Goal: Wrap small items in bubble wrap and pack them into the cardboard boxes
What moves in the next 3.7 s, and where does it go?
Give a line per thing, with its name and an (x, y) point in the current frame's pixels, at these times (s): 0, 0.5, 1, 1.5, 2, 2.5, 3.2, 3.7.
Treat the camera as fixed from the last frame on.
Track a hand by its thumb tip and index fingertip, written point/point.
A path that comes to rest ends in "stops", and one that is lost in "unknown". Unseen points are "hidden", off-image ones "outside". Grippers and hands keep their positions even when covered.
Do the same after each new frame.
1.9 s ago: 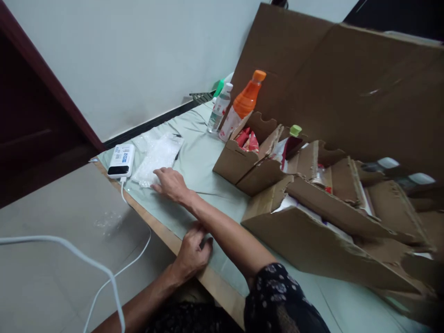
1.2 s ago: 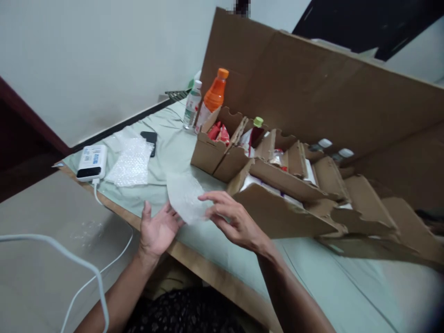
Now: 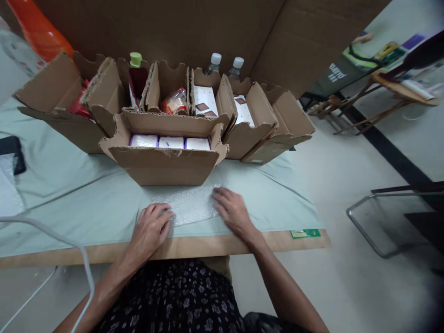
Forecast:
bubble wrap sheet: (191, 204) (189, 207) (178, 219) (185, 219) (175, 221) (176, 216) (178, 225) (174, 127)
left hand: (166, 218)/(175, 214) (156, 212)/(154, 213) (132, 219)/(128, 210) (153, 224)/(157, 218) (141, 216)/(140, 216) (138, 220)/(141, 212) (137, 226)/(150, 226) (125, 133)/(134, 137)
right hand: (215, 203)/(209, 197) (223, 195)/(222, 195) (226, 205)/(225, 196) (221, 218)/(217, 212) (207, 213)/(208, 216) (216, 221)/(217, 199) (218, 226)/(207, 221) (220, 128)/(206, 128)

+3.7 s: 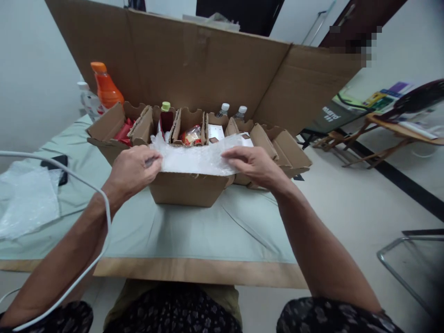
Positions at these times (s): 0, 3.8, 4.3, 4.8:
bubble wrap sheet: (195, 157) (152, 192) (110, 190) (61, 189)
cardboard box of white and purple packs: (191, 176) (152, 200) (114, 197) (70, 194)
left hand: (159, 160)/(163, 162) (108, 206)/(108, 192) unknown
right hand: (230, 160)/(219, 159) (182, 225)/(184, 194) (156, 258)/(161, 212) (103, 231)/(106, 187)

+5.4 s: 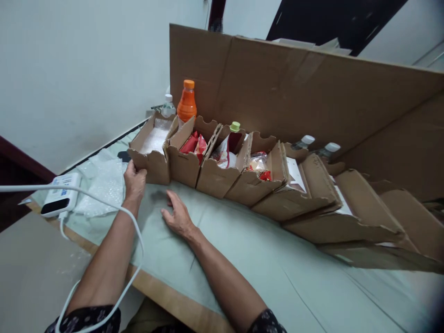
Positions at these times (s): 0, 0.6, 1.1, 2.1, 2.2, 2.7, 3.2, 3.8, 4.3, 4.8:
left hand: (144, 172)/(142, 162) (158, 183)/(147, 168) (166, 193)/(157, 172) (176, 268)/(179, 245) stops
right hand: (161, 211)/(163, 190) (158, 217)/(152, 206) (216, 268)/(208, 259) (213, 318)/(212, 293) (212, 317)/(211, 294) (215, 318)/(215, 302) (217, 322)/(216, 309) stops

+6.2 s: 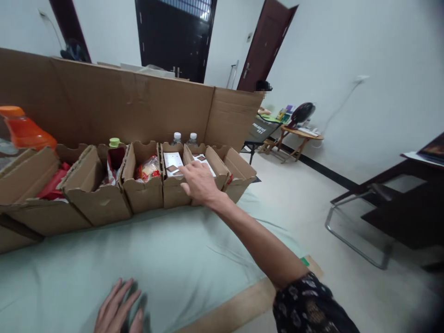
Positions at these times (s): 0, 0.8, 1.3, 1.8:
right hand: (183, 184)/(178, 174) (142, 185)/(145, 183) (99, 187)/(102, 186) (30, 199)/(33, 198)

